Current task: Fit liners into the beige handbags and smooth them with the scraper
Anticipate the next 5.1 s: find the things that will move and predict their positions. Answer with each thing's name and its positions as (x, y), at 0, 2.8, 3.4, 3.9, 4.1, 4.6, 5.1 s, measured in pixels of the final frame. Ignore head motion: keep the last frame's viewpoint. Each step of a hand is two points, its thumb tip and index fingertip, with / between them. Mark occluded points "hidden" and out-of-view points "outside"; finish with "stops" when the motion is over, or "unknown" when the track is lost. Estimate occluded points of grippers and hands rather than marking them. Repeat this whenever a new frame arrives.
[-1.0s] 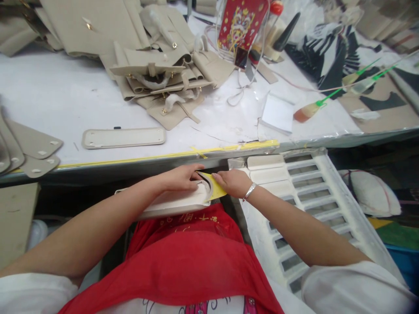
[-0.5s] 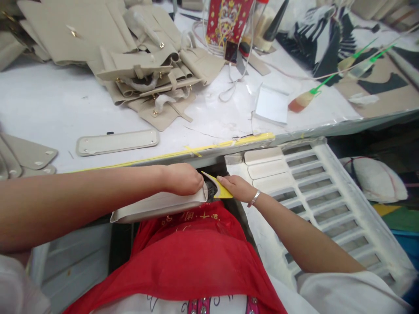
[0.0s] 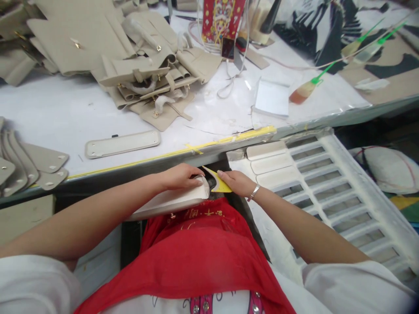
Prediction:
beige handbag with white liner: (170, 201) hidden (158, 200) (166, 201) stops
yellow plastic scraper: (221, 182) (203, 173) (206, 183) (208, 186) (208, 186) (211, 188) (200, 185)
right hand: (217, 172)/(223, 187) (198, 188)/(202, 171) (202, 173)/(211, 176) (202, 172)/(212, 177) (201, 172)/(212, 176) (198, 175)/(209, 177) (181, 180)/(192, 175)

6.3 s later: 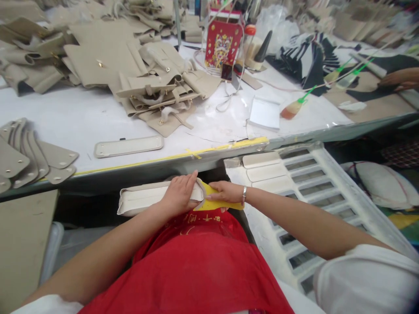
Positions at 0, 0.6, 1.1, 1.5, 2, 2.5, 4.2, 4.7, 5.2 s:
beige handbag with white liner: (159, 196) (154, 197) (156, 198) (157, 197) (156, 195) (157, 196) (151, 204) (171, 199) (187, 194)
yellow plastic scraper: (213, 199) (203, 196) (230, 174) (217, 169) (217, 160) (220, 165) (199, 155) (204, 154) (230, 169)
left hand: (197, 200)/(198, 172) (199, 202)/(195, 175) (193, 207)/(193, 179) (195, 205)/(193, 179) (195, 202)/(195, 178) (195, 204)/(195, 180) (197, 204)/(200, 183) unknown
right hand: (207, 199)/(210, 197) (196, 194)/(203, 197) (218, 176)/(223, 169) (203, 169)/(206, 166) (205, 159)/(206, 158) (208, 164)/(208, 162) (189, 157)/(193, 170) (194, 159)/(194, 170) (229, 163)/(225, 164)

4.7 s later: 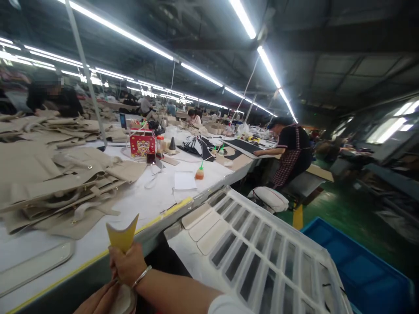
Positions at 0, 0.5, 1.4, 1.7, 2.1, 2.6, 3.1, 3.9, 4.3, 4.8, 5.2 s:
beige handbag with white liner: outside (104, 311) outside outside outside outside outside outside outside outside outside
yellow plastic scraper: (122, 241) (154, 243) (138, 254) (105, 276) outside outside outside outside outside outside (60, 303)
right hand: (109, 252)/(111, 267) (150, 238)/(150, 239) (138, 245)/(139, 249) (90, 266)/(108, 265) outside outside outside outside outside/(56, 313) outside/(49, 313) (36, 300)/(61, 304)

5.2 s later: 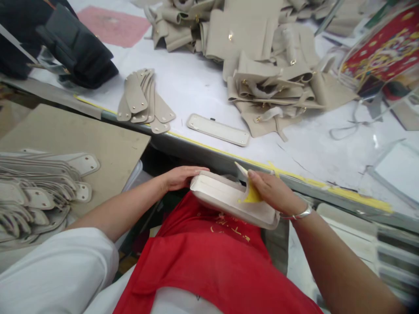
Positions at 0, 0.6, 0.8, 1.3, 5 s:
beige handbag with white liner: (234, 201) (234, 198) (235, 200) (236, 196) (220, 205)
yellow plastic scraper: (253, 188) (233, 220) (217, 213) (197, 209) (320, 161)
left hand: (201, 173)/(209, 172) (190, 168)/(207, 175) (188, 164)/(210, 172) (183, 164)/(205, 165) unknown
right hand: (248, 173)/(247, 185) (224, 226)/(223, 227) (211, 219)/(210, 221) (193, 209)/(193, 212) (277, 199)/(262, 199)

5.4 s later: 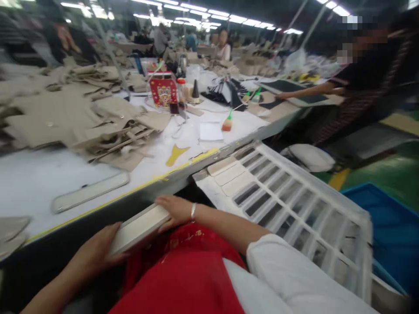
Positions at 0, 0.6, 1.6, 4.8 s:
beige handbag with white liner: (139, 229) (132, 232) (123, 234) (123, 234)
beige studded base panel: (91, 192) (91, 192) (89, 187) (115, 180)
left hand: (130, 254)/(126, 228) (96, 271)/(99, 237) (75, 215)/(50, 198) unknown
right hand: (160, 234)/(153, 205) (163, 227)/(151, 207) (125, 198)/(117, 175) (124, 174)/(130, 173)

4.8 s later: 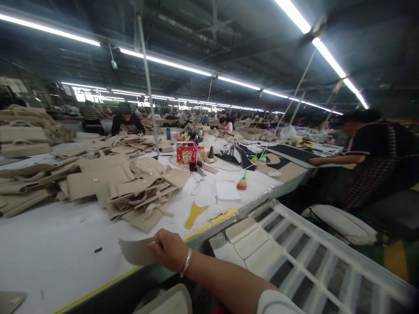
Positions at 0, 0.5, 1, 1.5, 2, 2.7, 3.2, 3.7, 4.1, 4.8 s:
beige handbag with white liner: (167, 304) (167, 304) (167, 304) (167, 304) (167, 304) (167, 304) (167, 304) outside outside outside
beige studded base panel: (139, 252) (148, 267) (143, 284) (137, 302) outside outside outside outside outside outside
right hand: (150, 246)/(155, 244) (172, 242)/(173, 242) unknown

